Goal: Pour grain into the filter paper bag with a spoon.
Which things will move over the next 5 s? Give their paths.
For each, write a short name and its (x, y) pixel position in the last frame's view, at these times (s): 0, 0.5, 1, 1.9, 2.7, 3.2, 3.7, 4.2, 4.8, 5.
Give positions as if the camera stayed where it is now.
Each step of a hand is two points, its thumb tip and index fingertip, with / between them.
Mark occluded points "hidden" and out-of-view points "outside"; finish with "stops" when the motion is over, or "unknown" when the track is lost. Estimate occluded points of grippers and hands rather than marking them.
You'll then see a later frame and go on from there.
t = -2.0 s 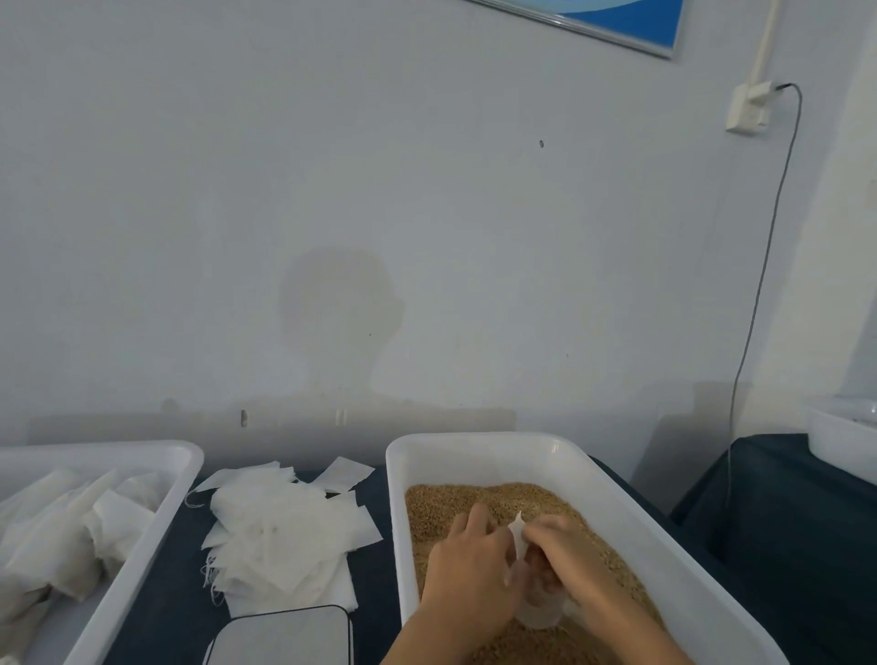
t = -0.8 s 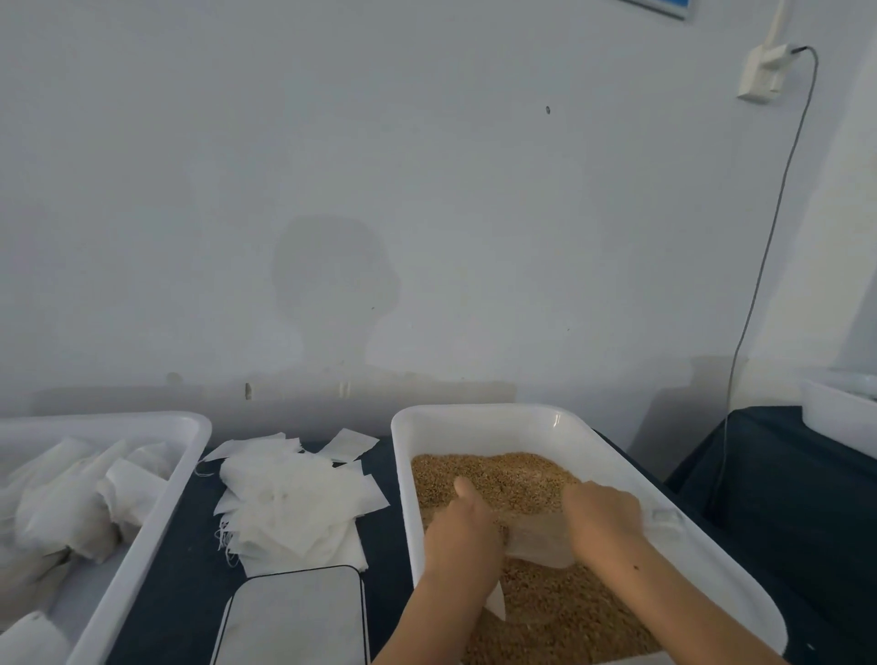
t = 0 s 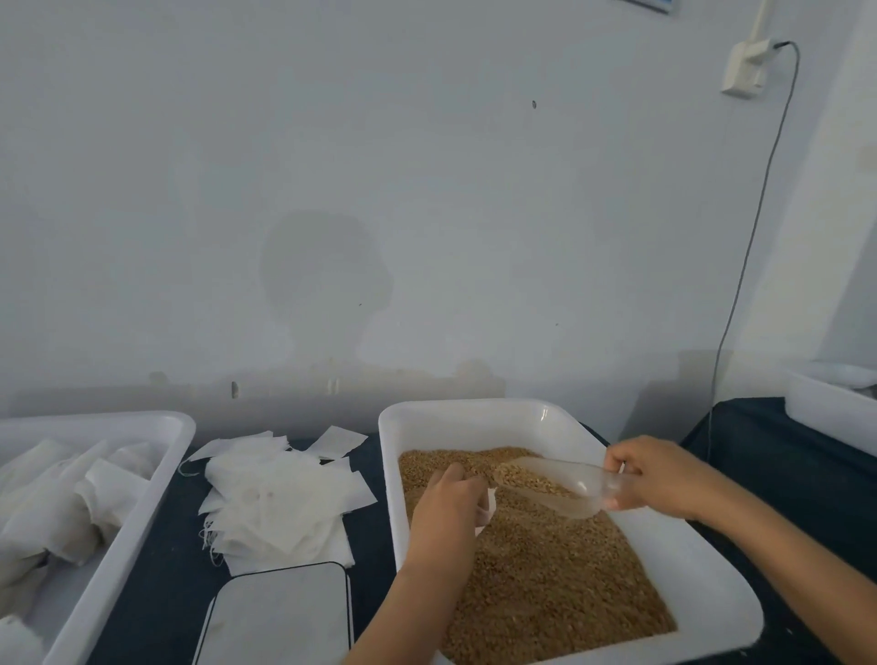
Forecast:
clear plastic scoop: (581, 488) (579, 494) (565, 465) (523, 547) (585, 483) (557, 457) (557, 498) (519, 538) stops
white filter paper bag: (486, 510) (503, 536) (502, 541) (463, 493) (484, 526) (492, 537) (474, 508) (477, 492) (328, 476) (284, 545)
left hand: (476, 500)/(486, 502) (508, 526)/(509, 520) (499, 518)/(499, 513) (458, 464)/(453, 475) (476, 505)/(482, 513) (486, 514)/(490, 524) (470, 475)/(466, 484) (466, 464)/(460, 476) (290, 434)/(284, 449) (263, 489)/(259, 499)
right hand: (596, 507)/(606, 495) (601, 498)/(607, 479) (592, 453)/(576, 433) (545, 532)/(535, 534) (607, 498)/(613, 489) (590, 430)/(573, 429) (578, 501)/(584, 506) (489, 509)/(479, 487) (357, 450)/(354, 479) (313, 513)/(309, 523)

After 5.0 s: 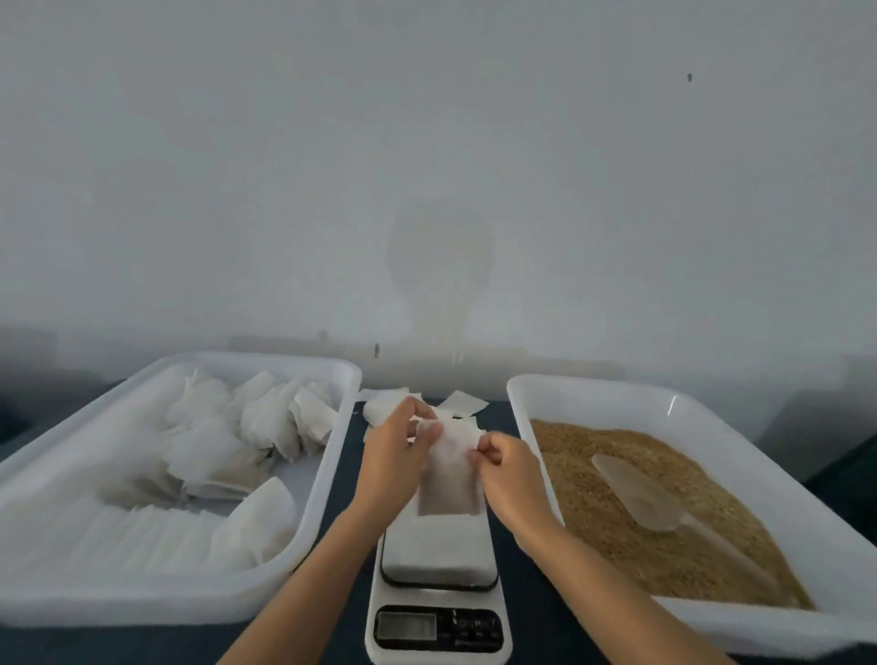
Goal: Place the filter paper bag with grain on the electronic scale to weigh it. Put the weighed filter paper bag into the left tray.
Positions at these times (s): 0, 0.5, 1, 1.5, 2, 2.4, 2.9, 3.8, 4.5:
white filter paper bag: (449, 468) (444, 502) (443, 509) (443, 508) (416, 443) (241, 421) (129, 506) hidden hidden
left hand: (436, 421)/(436, 426) (432, 460)/(430, 464) (392, 456)/(394, 459) (428, 469)/(411, 458) (411, 429)/(401, 438) (227, 405)/(211, 414) (91, 491)/(88, 479) (280, 397)/(282, 397) (294, 413)/(297, 417)
right hand: (470, 447)/(469, 455) (477, 487)/(466, 476) (499, 487)/(491, 473) (480, 478)/(477, 468) (420, 421)/(425, 407) (283, 407)/(268, 386) (165, 501)/(138, 511) (428, 460)/(446, 444) (432, 446)/(435, 441)

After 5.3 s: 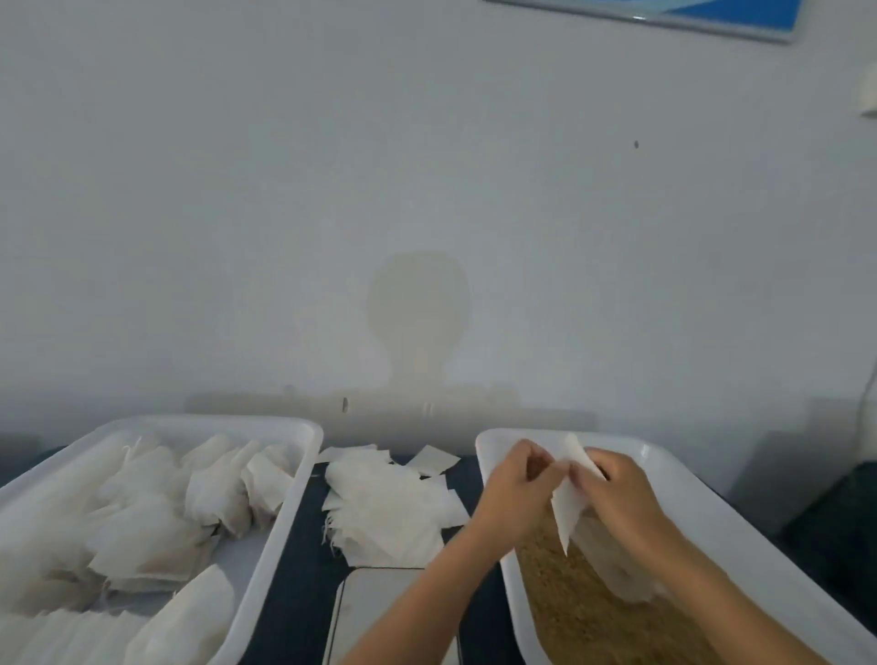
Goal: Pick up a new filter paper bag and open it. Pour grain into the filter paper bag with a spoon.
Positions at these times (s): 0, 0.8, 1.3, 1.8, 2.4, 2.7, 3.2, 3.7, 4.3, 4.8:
clear plastic scoop: (630, 576) (630, 576) (630, 576) (630, 576) (630, 576) (635, 581) (690, 590) (602, 562) (716, 551) (711, 547)
white filter paper bag: (571, 494) (622, 571) (609, 569) (626, 574) (602, 535) (599, 581) hidden hidden (606, 575) (607, 582)
left hand: (566, 461)/(556, 472) (612, 517)/(617, 538) (608, 520)/(617, 544) (610, 531)/(626, 535) (611, 533)/(610, 520) (586, 512)/(581, 503) (567, 532)/(557, 529) (562, 552)/(568, 526) (600, 565)/(616, 556) (613, 565)/(615, 559)
right hand: (562, 459)/(565, 492) (617, 515)/(589, 525) (605, 530)/(605, 551) (633, 534)/(636, 558) (651, 542)/(645, 558) (674, 589)/(669, 605) (728, 569)/(729, 576) (611, 552)/(616, 561) (757, 563)/(748, 561) (752, 553)/(737, 542)

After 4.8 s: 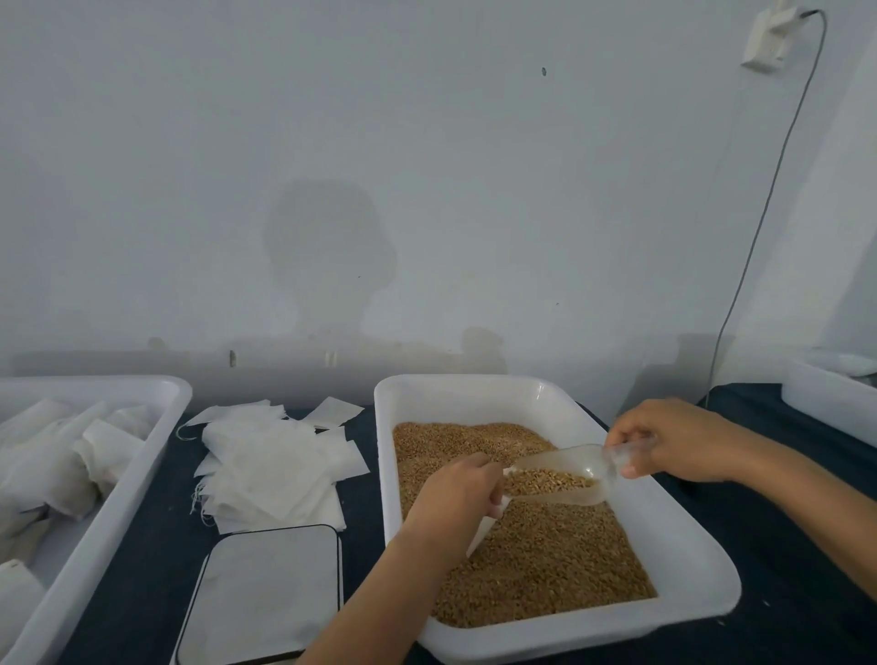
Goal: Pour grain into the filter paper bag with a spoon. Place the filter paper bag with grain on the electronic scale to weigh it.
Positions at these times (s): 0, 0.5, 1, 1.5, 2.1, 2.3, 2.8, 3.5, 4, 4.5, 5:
clear plastic scoop: (582, 473) (564, 439) (567, 521) (521, 532) (564, 464) (557, 462) (559, 493) (525, 509) (502, 520) stops
white filter paper bag: (491, 516) (486, 522) (470, 478) (452, 464) (473, 524) (474, 527) (465, 478) (380, 436) (271, 543) (279, 557) (279, 558)
left hand: (498, 499)/(499, 493) (502, 486)/(492, 481) (444, 452)/(455, 451) (429, 447)/(446, 450) (478, 482)/(484, 483) (481, 484)/(486, 485) (446, 441)/(453, 449) (362, 386)/(357, 391) (263, 521)/(240, 542) (244, 518)/(224, 507) (155, 550)/(170, 544)
right hand: (617, 474)/(605, 465) (590, 415)/(570, 403) (588, 512)/(580, 495) (543, 539)/(535, 522) (594, 466)/(583, 451) (587, 461)/(574, 445) (578, 502)/(589, 510) (399, 421)/(398, 433) (285, 511)/(294, 539) (323, 517)/(316, 505) (354, 530)/(342, 515)

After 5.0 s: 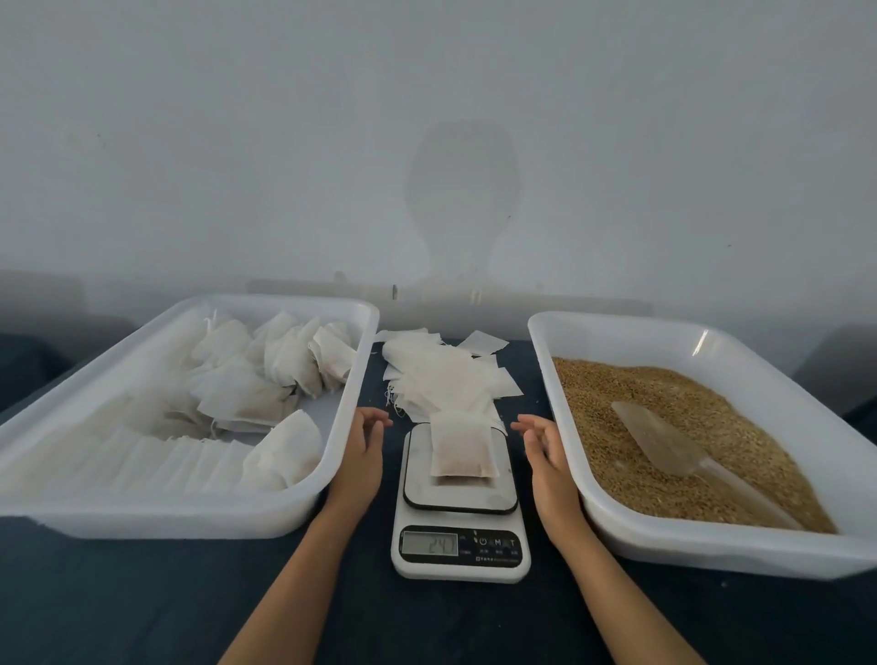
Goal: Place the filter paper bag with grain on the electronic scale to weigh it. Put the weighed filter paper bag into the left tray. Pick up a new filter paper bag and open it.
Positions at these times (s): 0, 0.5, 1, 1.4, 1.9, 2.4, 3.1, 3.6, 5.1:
white filter paper bag: (463, 446) (463, 446) (467, 439) (353, 344) (181, 402) (182, 420) hidden hidden hidden
white filter paper bag: hidden hidden hidden hidden hidden hidden hidden (443, 390) (651, 410)
left hand: (375, 424)/(388, 420) (411, 416)/(417, 410) (468, 414)/(450, 396) (347, 301)/(335, 309) (172, 389)/(158, 395) (150, 379)/(142, 366) (436, 377)/(443, 364) (437, 380)/(429, 376) (651, 387)/(637, 396)
right hand: (524, 434)/(513, 422) (499, 425)/(496, 413) (465, 408)/(469, 385) (347, 303)/(345, 285) (221, 378)/(211, 361) (204, 419)/(195, 412) (464, 378)/(451, 382) (432, 388)/(446, 367) (663, 373)/(664, 395)

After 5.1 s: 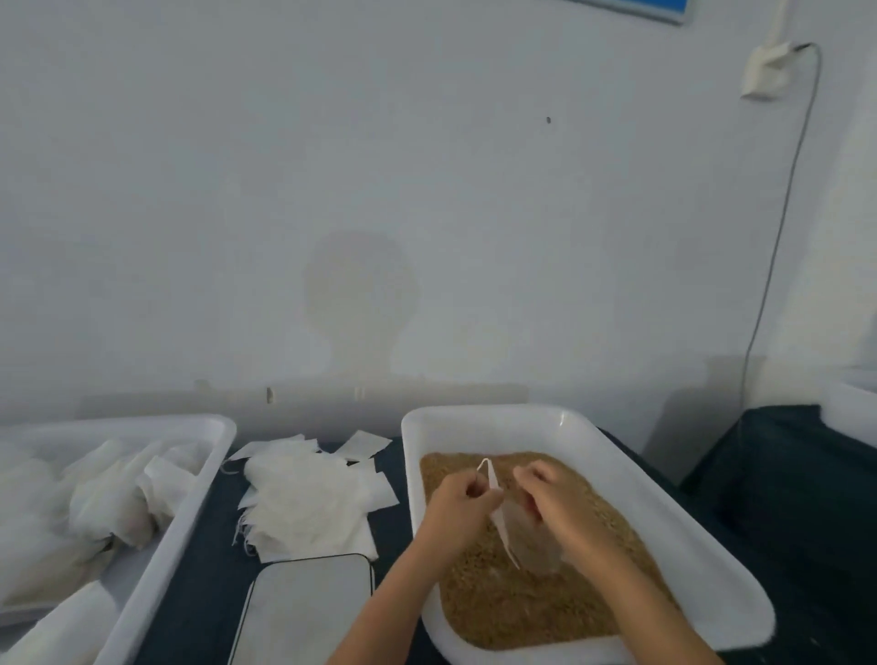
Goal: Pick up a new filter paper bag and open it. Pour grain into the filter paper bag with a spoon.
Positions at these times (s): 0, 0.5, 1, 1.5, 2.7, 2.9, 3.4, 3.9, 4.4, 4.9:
clear plastic scoop: (540, 551) (540, 551) (540, 551) (540, 551) (541, 546) (554, 544) (554, 587) (603, 500) (585, 481) (576, 476)
white filter paper bag: (503, 514) (507, 520) (506, 527) (510, 524) (492, 545) (487, 552) (478, 489) (503, 516) (505, 519) (495, 538)
left hand: (501, 489)/(488, 503) (506, 479)/(514, 508) (506, 494)/(514, 517) (500, 496)/(507, 492) (473, 483)/(478, 481) (471, 488)/(476, 482) (480, 496)/(487, 471) (493, 506)/(502, 503) (513, 508)/(508, 500) (509, 502)/(501, 497)
right hand: (512, 473)/(513, 497) (499, 486)/(492, 500) (497, 492)/(499, 506) (514, 503)/(516, 520) (556, 547)/(577, 558) (572, 536)/(580, 532) (572, 572)/(564, 562) (645, 510)/(649, 513) (616, 468)/(621, 463) (606, 459)/(607, 451)

